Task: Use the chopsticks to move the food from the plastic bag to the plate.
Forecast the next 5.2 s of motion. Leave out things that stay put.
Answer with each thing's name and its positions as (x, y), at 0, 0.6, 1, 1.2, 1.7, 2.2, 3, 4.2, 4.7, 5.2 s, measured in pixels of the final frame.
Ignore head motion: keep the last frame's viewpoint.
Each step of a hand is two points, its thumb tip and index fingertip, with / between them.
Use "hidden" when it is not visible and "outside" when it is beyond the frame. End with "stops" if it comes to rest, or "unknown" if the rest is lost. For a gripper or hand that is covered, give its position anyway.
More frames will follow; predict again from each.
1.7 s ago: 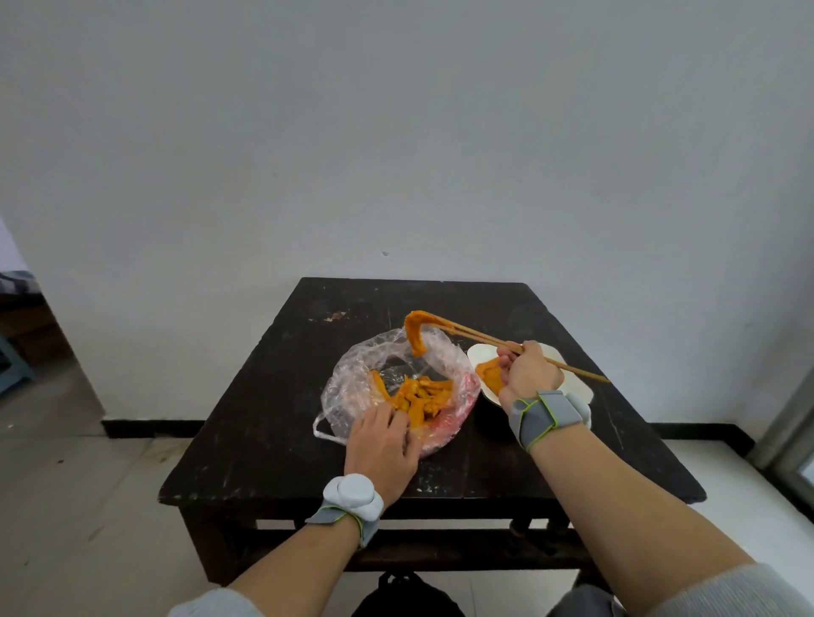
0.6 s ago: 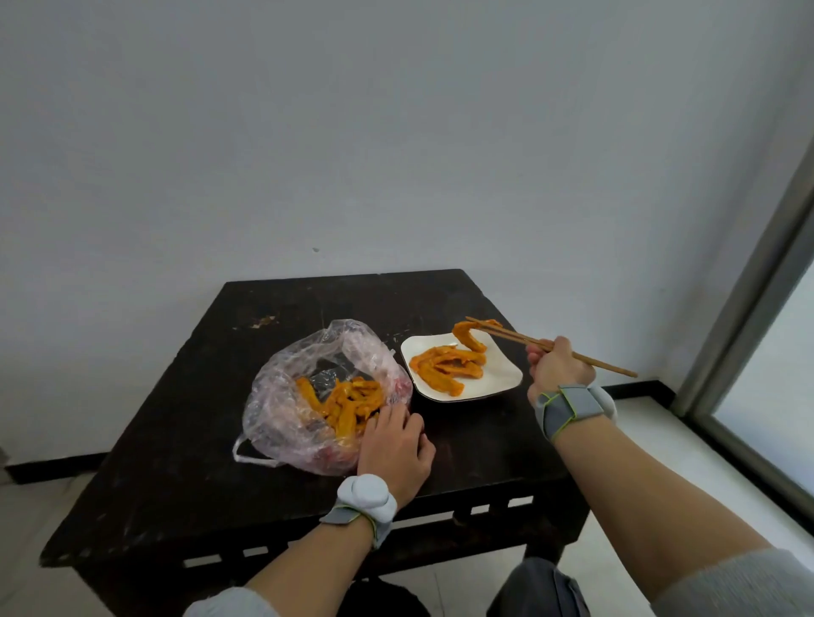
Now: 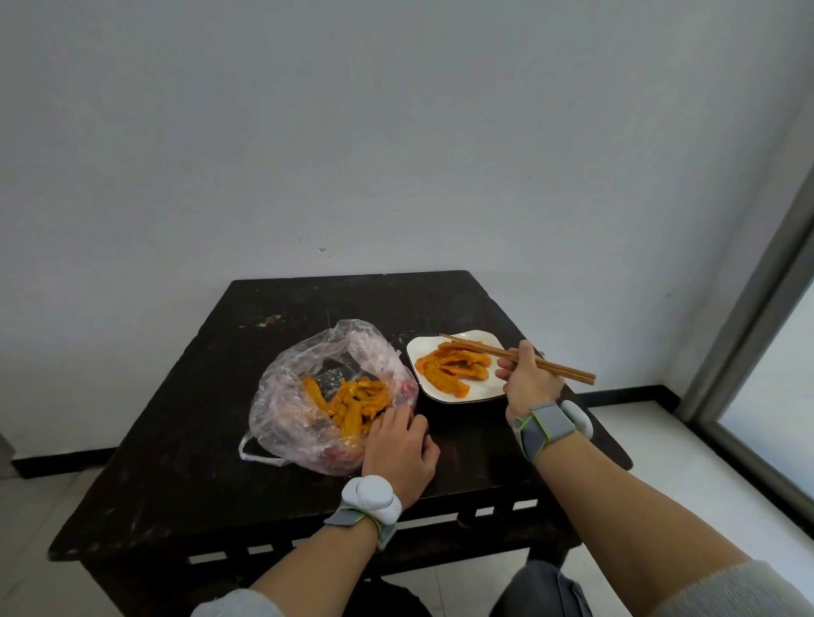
pair of wooden chopsticks: (519, 357) (530, 351) (511, 338) (479, 338) (432, 374) (434, 373) (400, 383) (460, 333) (522, 351) (548, 369)
long orange food strip: (313, 391) (313, 391) (313, 391) (313, 391) (313, 391) (313, 391) (313, 393) (394, 351) (447, 360) (458, 363)
left hand: (427, 440)/(418, 441) (412, 441)/(404, 443) (387, 435)/(379, 437) (368, 435)/(360, 437) (321, 450)/(312, 452) (320, 453)/(310, 452) (319, 454)/(310, 456) (370, 427)/(361, 427) (418, 435)/(409, 433) (419, 444)/(410, 444)
right hand: (528, 342)/(515, 355) (541, 331)/(514, 350) (525, 318)/(496, 336) (490, 318)/(465, 336) (431, 352)/(420, 372) (442, 353)/(429, 367) (410, 370)/(397, 381) (474, 326)/(470, 331) (534, 346)/(532, 346) (555, 364)/(547, 364)

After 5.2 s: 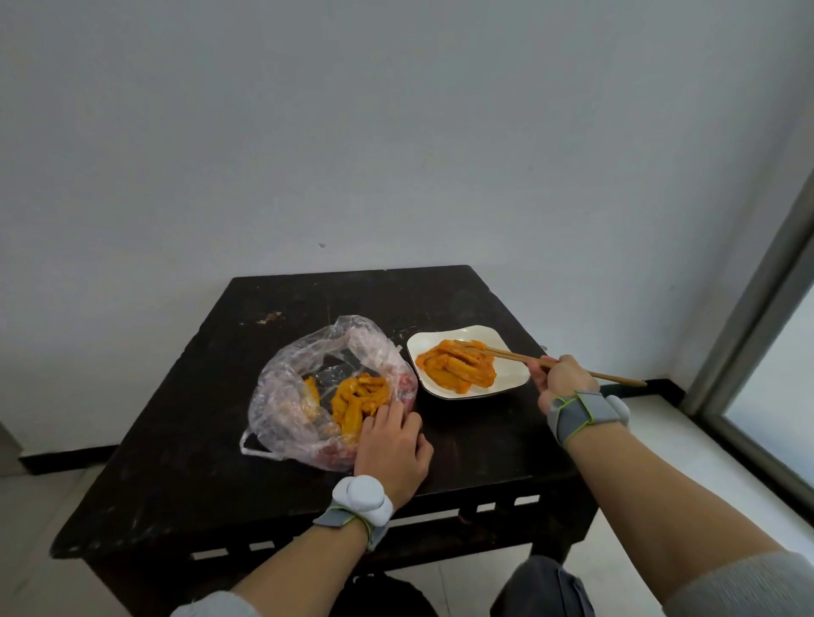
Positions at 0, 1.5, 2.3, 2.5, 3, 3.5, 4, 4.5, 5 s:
pair of wooden chopsticks: (549, 364) (441, 343) (422, 363) (423, 360) (420, 357) (420, 352) (432, 361) (412, 358) (381, 361)
hooked orange food strip: hidden hidden hidden hidden hidden (352, 378) (332, 385) (326, 389) (316, 384)
left hand: (419, 441)/(410, 440) (328, 437)/(323, 437) (325, 451)/(320, 454) stops
right hand: (556, 358)/(548, 358) (438, 320)/(428, 342) (422, 334)/(407, 365) (424, 333)/(409, 367) (413, 331)/(415, 372) (422, 328)/(403, 350) (433, 347)/(417, 363) (418, 330)/(402, 357) (376, 338)/(365, 349)

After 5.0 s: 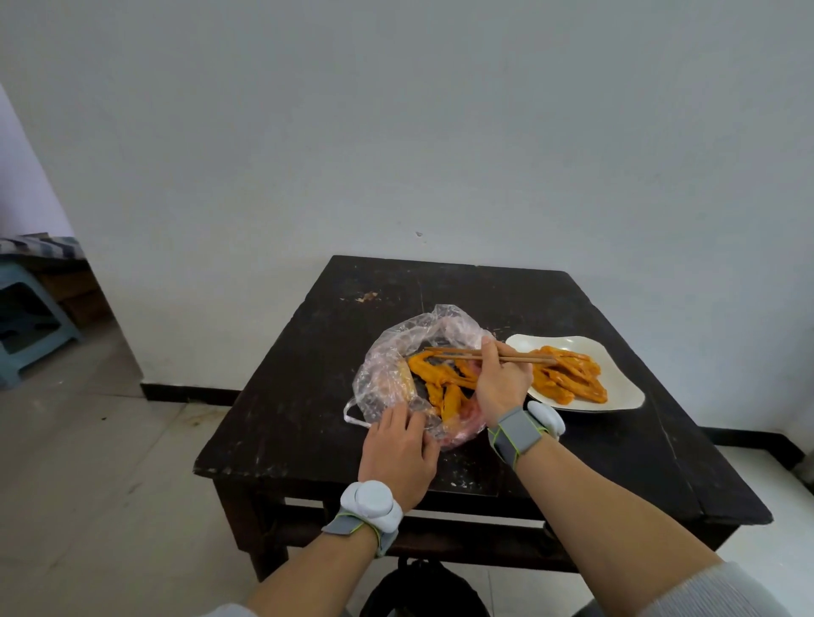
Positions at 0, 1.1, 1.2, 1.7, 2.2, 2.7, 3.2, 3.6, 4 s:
pair of wooden chopsticks: (488, 356) (616, 322) (642, 329) (700, 357) (622, 374) (623, 371) (575, 347) (532, 369) (525, 366)
hooked orange food strip: (424, 368) (511, 320) (541, 328) (625, 363) (588, 370) hidden hidden hidden hidden
left hand: (423, 434)/(416, 438) (487, 428)/(483, 421) (502, 434)/(495, 430) (517, 443)/(506, 443) (514, 443)/(505, 443) (514, 442)/(504, 442) (469, 428)/(459, 425) (441, 440)/(431, 435) (443, 440)/(433, 432)
right hand: (486, 333)/(473, 342) (615, 309)/(609, 301) (645, 315)/(638, 307) (701, 339)/(683, 331) (610, 364)/(605, 357) (605, 352)/(598, 348) (568, 328)/(561, 328) (534, 346)/(526, 361) (530, 346)/(516, 369)

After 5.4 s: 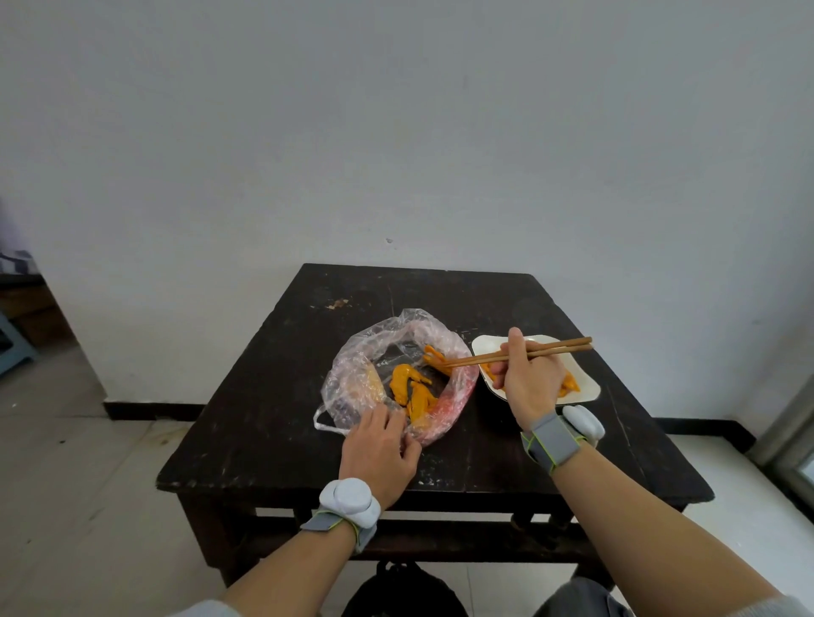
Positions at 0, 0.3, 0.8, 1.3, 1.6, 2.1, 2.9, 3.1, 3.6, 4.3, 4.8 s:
pair of wooden chopsticks: (516, 354) (505, 363) (503, 369) (498, 374) (501, 369) (513, 371) (575, 360) (600, 370) (607, 386) (625, 354) (522, 359)
thick bent orange food strip: (436, 360) (432, 369) (434, 369) (431, 361) (432, 363) (432, 356) (490, 333) (516, 343) (516, 361) (519, 363) hidden
left hand: (408, 439)/(400, 436) (408, 440)/(399, 438) (408, 439)/(399, 434) (408, 438)/(399, 437) (408, 438)/(399, 438) (408, 438)/(399, 439) (463, 422)/(451, 420) (479, 431)/(467, 427) (478, 440)/(465, 435) (475, 437)/(464, 434) (413, 428)/(404, 429)
right hand: (519, 328)/(497, 352) (504, 338)/(490, 368) (501, 343)/(487, 365) (489, 348)/(476, 374) (507, 346)/(485, 364) (522, 366)/(507, 369) (588, 359)/(574, 358) (614, 369)/(599, 366) (617, 382)/(600, 381) (640, 338)/(610, 344) (523, 342)/(512, 356)

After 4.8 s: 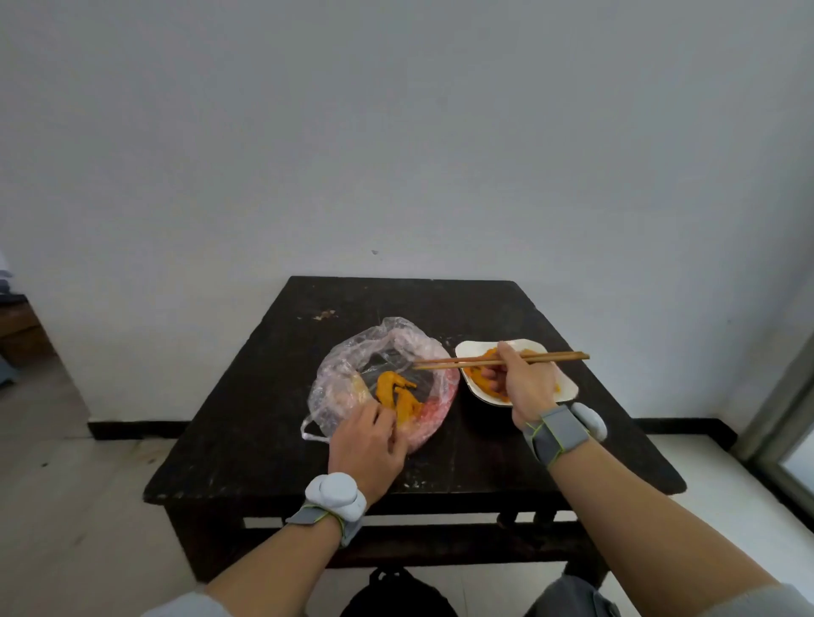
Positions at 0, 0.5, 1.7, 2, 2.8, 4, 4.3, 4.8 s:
pair of wooden chopsticks: (501, 361) (490, 370) (454, 376) (447, 377) (485, 352) (590, 351) (576, 358) (577, 355)
thick orange food strip: (387, 387) (387, 387) (375, 383) (373, 385) (410, 354) (544, 369) (533, 377) (533, 377)
left hand: (397, 431)/(389, 433) (383, 441)/(373, 443) (382, 441)/(371, 444) (381, 441)/(370, 445) (386, 436)/(378, 438) (470, 441)/(457, 442) stops
right hand: (501, 345)/(492, 358) (495, 349)/(482, 365) (461, 362)/(448, 374) (448, 366)/(438, 374) (491, 346)/(481, 350) (597, 340)/(575, 352) (577, 337)/(558, 354) (581, 335)/(562, 347)

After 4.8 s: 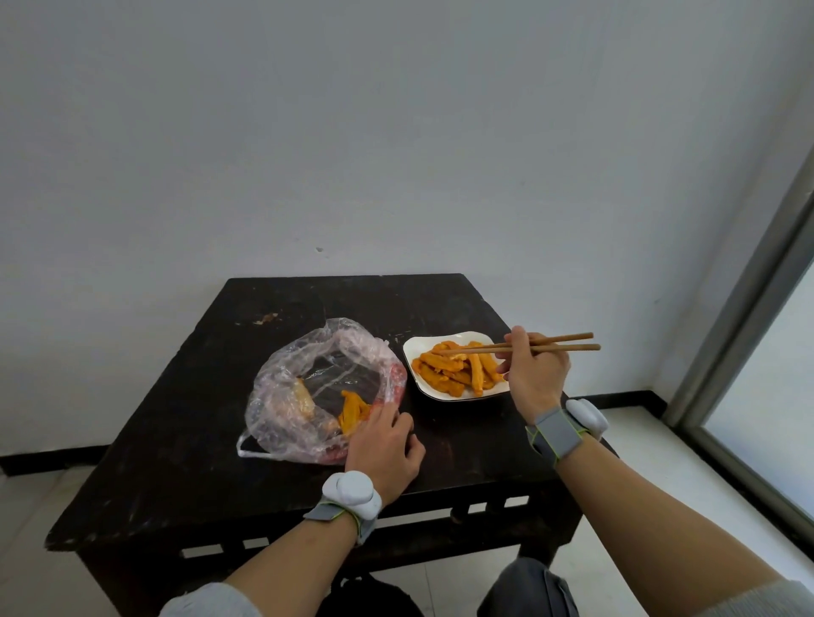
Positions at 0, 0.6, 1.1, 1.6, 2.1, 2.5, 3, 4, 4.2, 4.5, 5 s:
pair of wooden chopsticks: (516, 346) (444, 349) (445, 366) (439, 376) (433, 375) (426, 369) (445, 356) (529, 362) (541, 375) stops
curled orange food strip: (354, 408) (354, 408) (354, 408) (347, 404) (349, 399) (352, 387) (368, 365) (441, 357) (444, 368) stops
left hand: (414, 438)/(403, 441) (327, 428)/(315, 438) (308, 445)/(302, 431) (307, 439)/(303, 426) (307, 436)/(304, 427) (308, 439)/(302, 429) (308, 441)/(304, 437) (402, 442)/(394, 442) stops
right hand: (520, 326)/(503, 338) (445, 334)/(436, 347) (450, 348)/(438, 368) (444, 361)/(433, 377) (433, 364)/(425, 376) (436, 363)/(427, 367) (455, 350)/(445, 355) (540, 358)/(530, 362) (546, 371)/(538, 374) (552, 377)/(544, 381) (563, 372)/(542, 383)

